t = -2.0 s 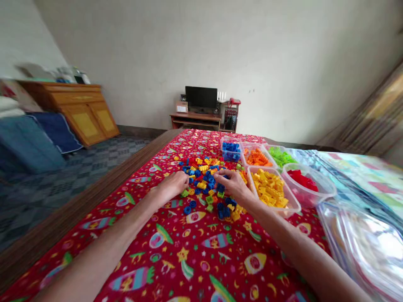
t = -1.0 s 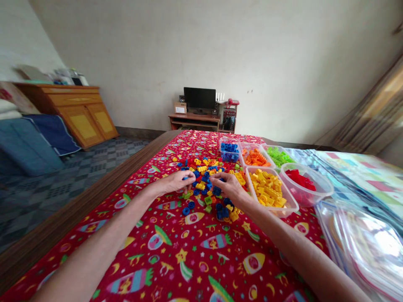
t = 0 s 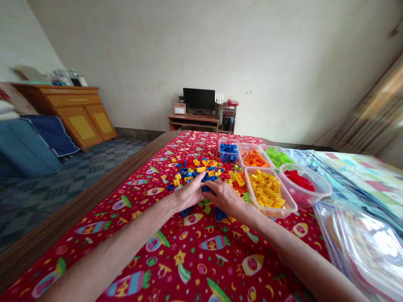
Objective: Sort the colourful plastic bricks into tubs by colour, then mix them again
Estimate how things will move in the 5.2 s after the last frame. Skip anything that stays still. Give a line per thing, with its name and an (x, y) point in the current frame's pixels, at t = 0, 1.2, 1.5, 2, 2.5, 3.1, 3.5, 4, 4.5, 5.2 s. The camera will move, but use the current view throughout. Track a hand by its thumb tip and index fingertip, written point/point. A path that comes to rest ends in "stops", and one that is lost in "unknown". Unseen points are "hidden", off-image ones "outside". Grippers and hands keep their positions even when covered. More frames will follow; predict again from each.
handful of blue bricks: (207, 187) (228, 149) hidden hidden hidden hidden hidden hidden hidden hidden
left hand: (206, 170)/(217, 179) (198, 176)/(202, 175) (200, 184)/(205, 181) (198, 190)/(201, 189) (199, 190)/(205, 184) (202, 191)/(204, 191) (203, 191)/(202, 189) (212, 198)/(219, 193) (205, 192)/(203, 190) (204, 199)/(202, 195)
right hand: (205, 194)/(203, 188) (229, 145)/(227, 147) (222, 170)/(218, 171) (213, 189)/(208, 188) (224, 184)/(213, 179) (219, 181)/(217, 176) (227, 185)/(217, 183) (223, 188)/(217, 188) (219, 183)/(222, 182) (211, 190)/(213, 192)

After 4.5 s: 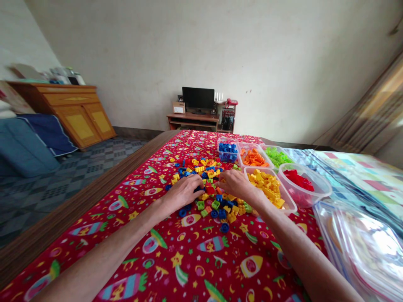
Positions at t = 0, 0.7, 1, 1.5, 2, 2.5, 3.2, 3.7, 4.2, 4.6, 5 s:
handful of small orange bricks: hidden hidden hidden (217, 181) (219, 172) (263, 160) (266, 153) hidden hidden hidden hidden
left hand: (204, 192)/(201, 190) (202, 199)/(200, 196) (202, 196)/(202, 193) (199, 180)/(202, 174) (201, 173)/(204, 163) (192, 173)/(197, 175) (186, 172)/(193, 172) (184, 177)/(193, 174) (183, 177)/(192, 176) stops
right hand: (218, 183)/(221, 182) (210, 191)/(212, 192) (212, 181)/(210, 181) (215, 171)/(209, 173) (213, 161)/(216, 168) (255, 162)/(260, 168) (264, 150)/(262, 158) (246, 159)/(242, 162) (224, 172)/(221, 175) (223, 178)/(221, 180) (226, 180)/(222, 180)

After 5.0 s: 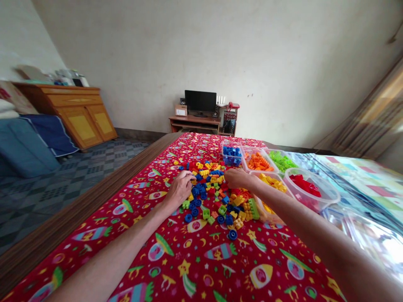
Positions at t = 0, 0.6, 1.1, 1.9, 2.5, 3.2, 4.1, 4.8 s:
thin orange brick: hidden hidden hidden (229, 147) (219, 177) (222, 170) hidden hidden
left hand: (188, 181)/(197, 181) (189, 181)/(197, 180) (189, 182)/(197, 181) (188, 179)/(198, 178) (214, 180)/(216, 183) (221, 167)/(218, 165) (218, 176)/(223, 177) (223, 194)/(224, 195)
right hand: (231, 184)/(227, 184) (226, 180)/(228, 184) (226, 181)/(225, 185) (226, 151)/(231, 150) (221, 179)/(220, 186) (220, 173)/(217, 172) (258, 141)/(255, 142) (245, 162)/(240, 166)

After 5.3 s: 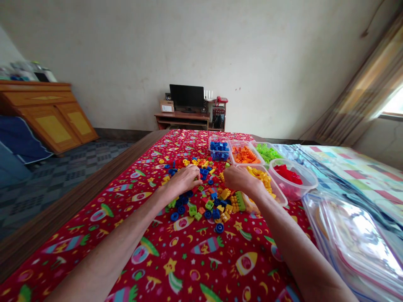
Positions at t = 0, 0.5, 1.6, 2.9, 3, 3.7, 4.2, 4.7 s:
long orange brick: hidden hidden hidden (227, 200) (227, 200) (226, 198) (220, 195) hidden
left hand: (201, 182)/(197, 182) (210, 180)/(205, 182) (197, 195)/(204, 190) unknown
right hand: (229, 180)/(225, 180) (224, 175)/(218, 177) (222, 188)/(222, 184) (224, 188)/(218, 189) (224, 189)/(218, 189) (229, 169)/(225, 170) (233, 169)/(226, 167) (230, 179)/(218, 171)

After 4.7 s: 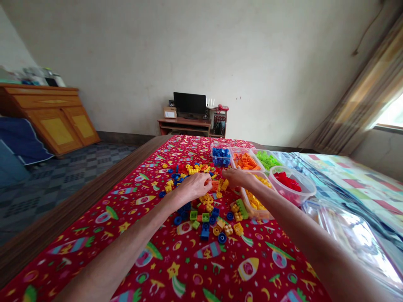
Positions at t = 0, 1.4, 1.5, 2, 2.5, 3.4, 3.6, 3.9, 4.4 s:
long light green brick: (242, 210) (242, 210) (242, 210) (242, 210) (242, 210) (211, 182) (215, 176) stops
left hand: (208, 181)/(208, 186) (210, 171)/(214, 168) (208, 172)/(214, 170) (245, 229)/(248, 221) (230, 202)/(228, 203) (218, 186)/(217, 175) (232, 209)/(234, 196) (225, 227)/(234, 219) (209, 177)/(209, 170)
right hand: (232, 184)/(220, 176) (239, 149)/(242, 142) (242, 147)/(246, 142) (262, 138)/(256, 139) (264, 136)/(257, 137) (264, 136)/(257, 137) (271, 134)/(262, 135) (264, 136)/(256, 137) (249, 145)/(242, 145)

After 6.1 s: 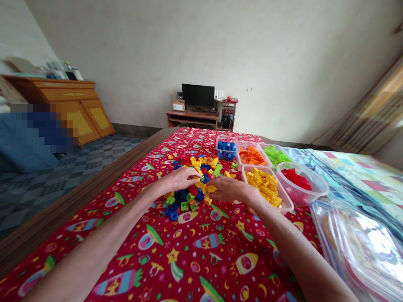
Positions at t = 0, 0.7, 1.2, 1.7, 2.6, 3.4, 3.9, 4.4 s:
handful of yellow bricks: (207, 189) (207, 187) (218, 171) (219, 170) (215, 169) (207, 174) (208, 172) (248, 157)
left hand: (199, 180)/(202, 180) (201, 187)/(201, 187) (209, 193)/(208, 190) (208, 193)/(208, 190) (216, 172)/(211, 175) (204, 168)/(216, 171) (205, 164)/(216, 164) (198, 159)/(200, 158)
right hand: (211, 197)/(206, 189) (212, 192)/(202, 184) (217, 182)/(210, 171) (217, 184)/(211, 171) (211, 179)/(205, 168) (205, 180)/(204, 170) (202, 176)/(200, 168) (241, 165)/(237, 157)

